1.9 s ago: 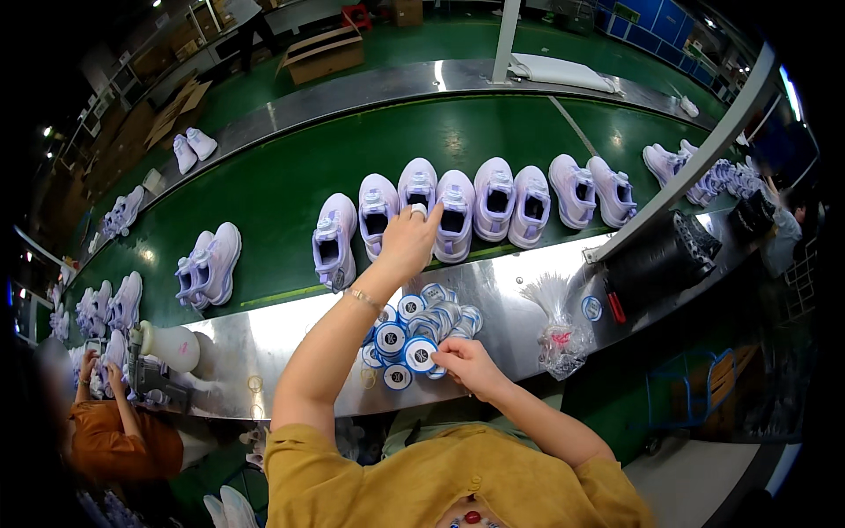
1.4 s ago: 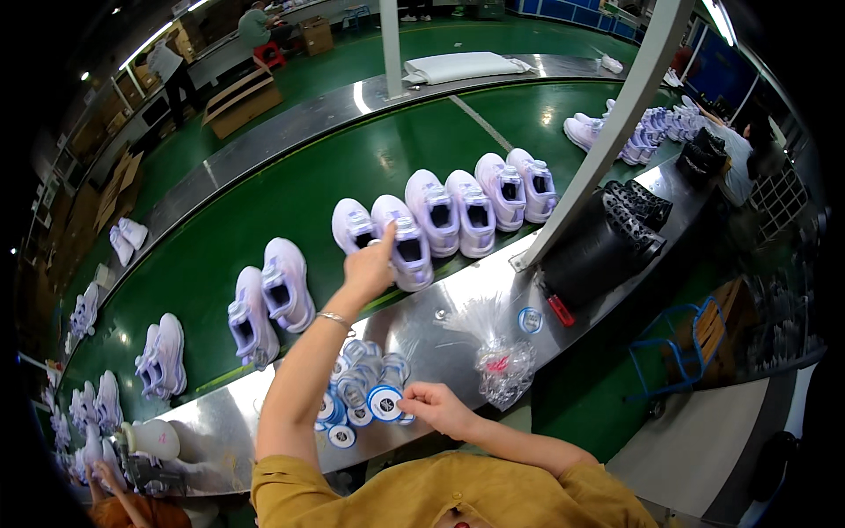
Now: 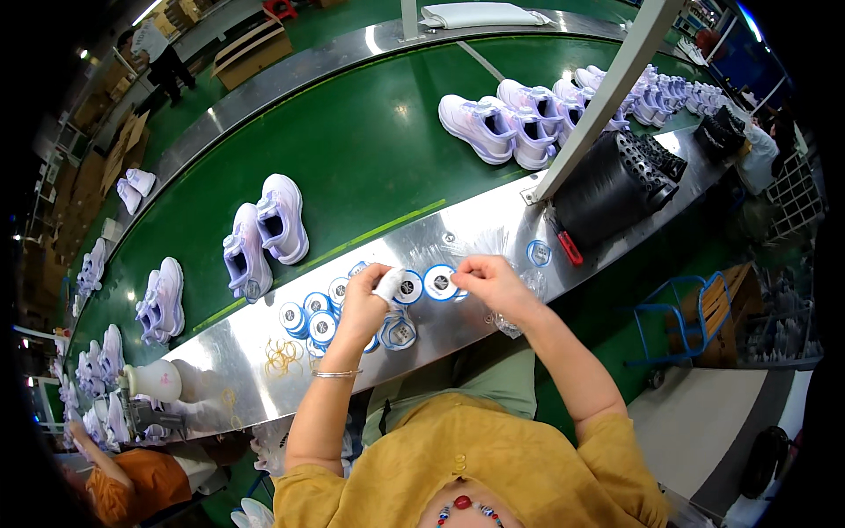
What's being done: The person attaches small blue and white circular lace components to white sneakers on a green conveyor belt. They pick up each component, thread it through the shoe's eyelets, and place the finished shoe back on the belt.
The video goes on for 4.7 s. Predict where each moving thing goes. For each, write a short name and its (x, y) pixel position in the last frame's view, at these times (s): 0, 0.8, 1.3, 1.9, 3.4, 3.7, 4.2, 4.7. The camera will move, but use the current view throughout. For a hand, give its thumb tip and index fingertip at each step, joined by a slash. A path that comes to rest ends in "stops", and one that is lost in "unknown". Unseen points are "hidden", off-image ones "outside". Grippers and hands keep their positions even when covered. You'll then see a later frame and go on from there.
round blue and white tag: (441, 282) (468, 301) (451, 315) (458, 332) hidden hidden (530, 180) hidden
round blue and white tag: (407, 286) (427, 299) (421, 307) (429, 318) hidden hidden hidden hidden
left hand: (402, 273)/(402, 276) (428, 307)/(431, 303) (424, 320)/(424, 304) (424, 320)/(424, 314) (447, 301)/(443, 292) (455, 284)/(452, 280) (450, 179)/(454, 165) (464, 167)/(479, 152)
right hand: (454, 279)/(456, 285) (466, 288)/(462, 296) (447, 302)/(445, 294) (442, 311)/(447, 316) (460, 300)/(462, 296) (471, 288)/(460, 271) (532, 174)/(533, 173) (509, 177)/(510, 178)

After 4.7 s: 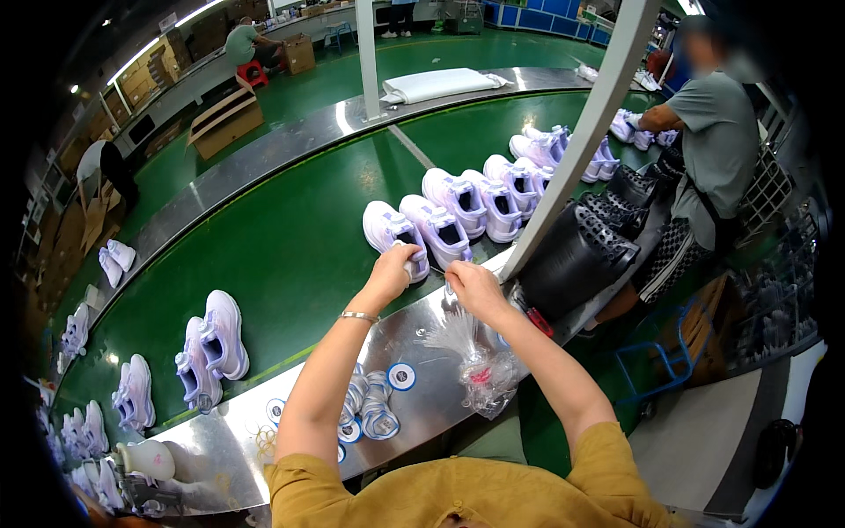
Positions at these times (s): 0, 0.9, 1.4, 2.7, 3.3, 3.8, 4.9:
left hand: (404, 266)/(418, 247) (411, 282)/(413, 282) (393, 280)/(393, 274) (404, 271)/(402, 264) (403, 274)/(404, 267) (405, 274)/(405, 267) (402, 270)/(400, 250)
right hand: (450, 274)/(452, 275) (438, 282)/(432, 275) (428, 273)/(425, 268) (419, 261)/(421, 263) (411, 265)/(413, 266) (411, 259)/(414, 262) (411, 258)/(411, 263)

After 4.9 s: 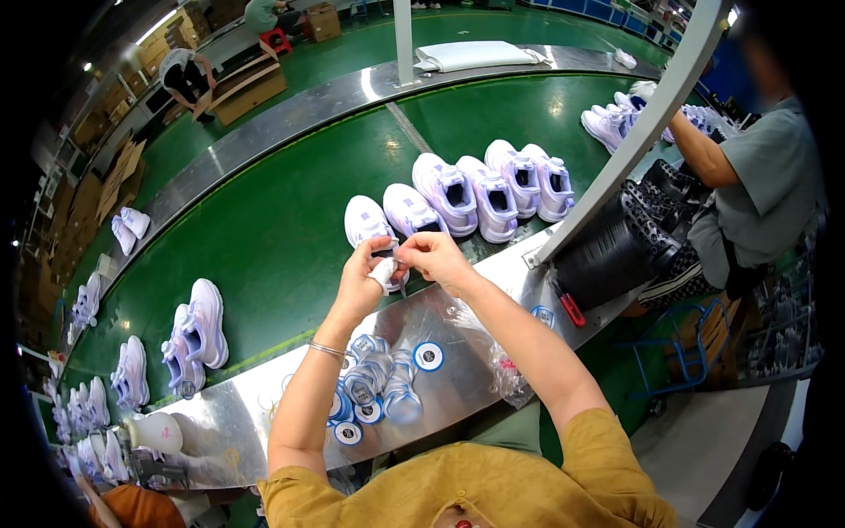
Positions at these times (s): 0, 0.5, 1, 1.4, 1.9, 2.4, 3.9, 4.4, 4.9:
round blue and white tag: (428, 355) (428, 355) (428, 355) (428, 355) (428, 355) (453, 336) hidden hidden hidden
thin clear plastic fastener: hidden hidden hidden (485, 292) (511, 215) hidden hidden hidden hidden
left hand: (391, 264)/(391, 241) (373, 328)/(370, 311) (508, 355)/(508, 328) (519, 351)/(516, 321) (525, 348)/(525, 320) (438, 342)/(433, 322) (425, 386)/(423, 373) (443, 371)/(439, 356) (446, 344)/(443, 346)
right hand: (400, 251)/(401, 257) (514, 281)/(511, 280) (494, 280)/(497, 278) (484, 279)/(487, 275) (533, 209)/(528, 209) (463, 337)/(466, 321) (458, 366)/(470, 363) (488, 343)/(491, 344) (471, 257)/(474, 248)

